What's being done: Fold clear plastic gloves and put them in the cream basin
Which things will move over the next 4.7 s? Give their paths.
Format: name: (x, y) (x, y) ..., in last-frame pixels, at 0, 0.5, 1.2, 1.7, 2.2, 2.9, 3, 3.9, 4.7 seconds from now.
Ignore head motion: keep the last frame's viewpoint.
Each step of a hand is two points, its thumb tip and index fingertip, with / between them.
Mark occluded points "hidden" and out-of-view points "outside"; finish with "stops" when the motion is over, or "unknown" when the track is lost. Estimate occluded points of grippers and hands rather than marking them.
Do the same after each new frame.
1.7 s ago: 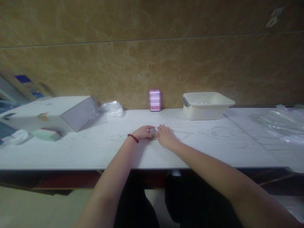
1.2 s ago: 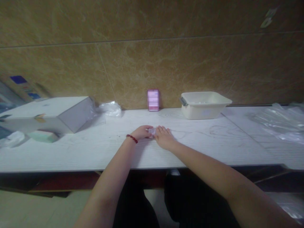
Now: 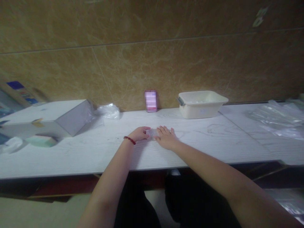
left hand: (148, 137)/(151, 129) (149, 130)/(151, 126) (156, 135)/(159, 129) (157, 135)/(159, 129) (155, 136)/(154, 128) (149, 139)/(148, 129) (148, 139)/(148, 129) (147, 132)/(146, 132) (150, 126)/(149, 123)
right hand: (155, 135)/(157, 128) (159, 136)/(159, 128) (159, 133)/(159, 127) (158, 131)/(157, 126) (160, 135)/(161, 127) (165, 136)/(167, 128) (165, 137)/(167, 127) unknown

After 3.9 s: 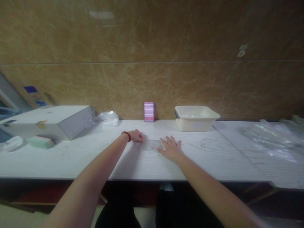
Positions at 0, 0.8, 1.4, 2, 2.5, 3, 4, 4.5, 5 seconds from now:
clear plastic glove: (151, 145) (152, 143) (153, 138) (152, 148) (153, 143) (160, 143) (199, 100) (188, 108) hidden
left hand: (142, 141)/(141, 141) (145, 135)/(145, 133) (154, 131)/(156, 127) (154, 131)/(153, 133) (156, 129)/(155, 130) (165, 128)/(164, 129) (134, 131)/(135, 131) (134, 132)/(135, 132) (135, 133)/(135, 133)

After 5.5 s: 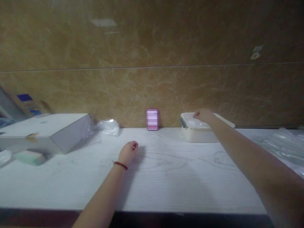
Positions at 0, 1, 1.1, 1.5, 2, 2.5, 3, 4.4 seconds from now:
clear plastic glove: hidden hidden hidden hidden (107, 129) (103, 131) (105, 132) (153, 154)
left hand: (137, 146)/(138, 147) (112, 136)/(111, 133) (115, 134)/(112, 131) (117, 133)/(116, 134) (110, 135)/(108, 136) (99, 127)/(98, 129) (104, 126)/(104, 127) (139, 147)/(139, 146)
right hand: (193, 117)/(196, 118) (170, 152)/(170, 153) (170, 153)/(169, 154) (171, 152)/(171, 154) (173, 151)/(172, 153) (173, 151)/(173, 153) (168, 148)/(168, 150) (162, 148)/(163, 147)

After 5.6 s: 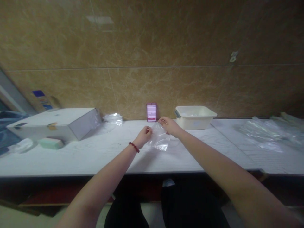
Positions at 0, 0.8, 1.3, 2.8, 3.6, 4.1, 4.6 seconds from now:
clear plastic glove: (160, 137) (160, 142) (163, 125) (155, 117) (155, 115) (157, 135) (155, 141)
left hand: (154, 130)/(152, 131) (151, 143)/(151, 142) (160, 127)/(158, 122) (145, 114)/(145, 113) (147, 109)/(147, 108) (149, 144)/(150, 144) (152, 153)/(150, 150)
right hand: (159, 121)/(158, 123) (175, 128)/(172, 127) (162, 116)/(164, 119) (163, 109)/(163, 110) (161, 109)/(159, 108) (162, 146)/(159, 145) (161, 151)/(161, 150)

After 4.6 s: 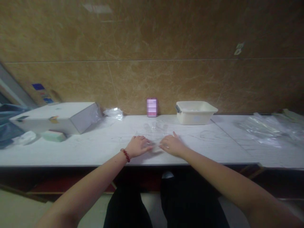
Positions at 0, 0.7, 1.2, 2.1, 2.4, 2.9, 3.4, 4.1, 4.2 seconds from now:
left hand: (152, 147)/(150, 144) (165, 149)/(164, 141) (166, 152)/(168, 144) (141, 135)/(134, 130) (137, 131)/(134, 131) (154, 154)/(155, 150) (144, 150)/(145, 152) (142, 148)/(142, 153) (143, 146)/(144, 152)
right hand: (160, 144)/(161, 143) (157, 126)/(153, 126) (159, 124)/(152, 123) (165, 150)/(164, 142) (165, 150)/(164, 142) (165, 150)/(164, 142) (169, 150)/(168, 151) (170, 152)/(168, 153) (169, 150)/(167, 151)

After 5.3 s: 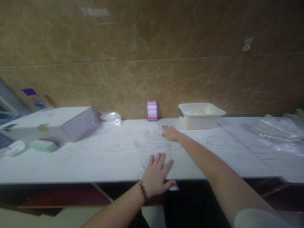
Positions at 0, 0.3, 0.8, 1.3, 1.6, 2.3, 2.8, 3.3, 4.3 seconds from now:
clear plastic glove: (154, 146) (154, 145) (154, 146) (153, 146) (153, 146) (150, 150) (150, 150) (147, 150) (151, 140)
right hand: (162, 134)/(162, 127) (163, 131)/(163, 125) (157, 133)/(154, 130) (154, 132)/(148, 129) (152, 134)/(145, 133) (137, 140)/(133, 138) (135, 139)/(134, 139) (134, 135)/(132, 136) (138, 154)/(134, 147)

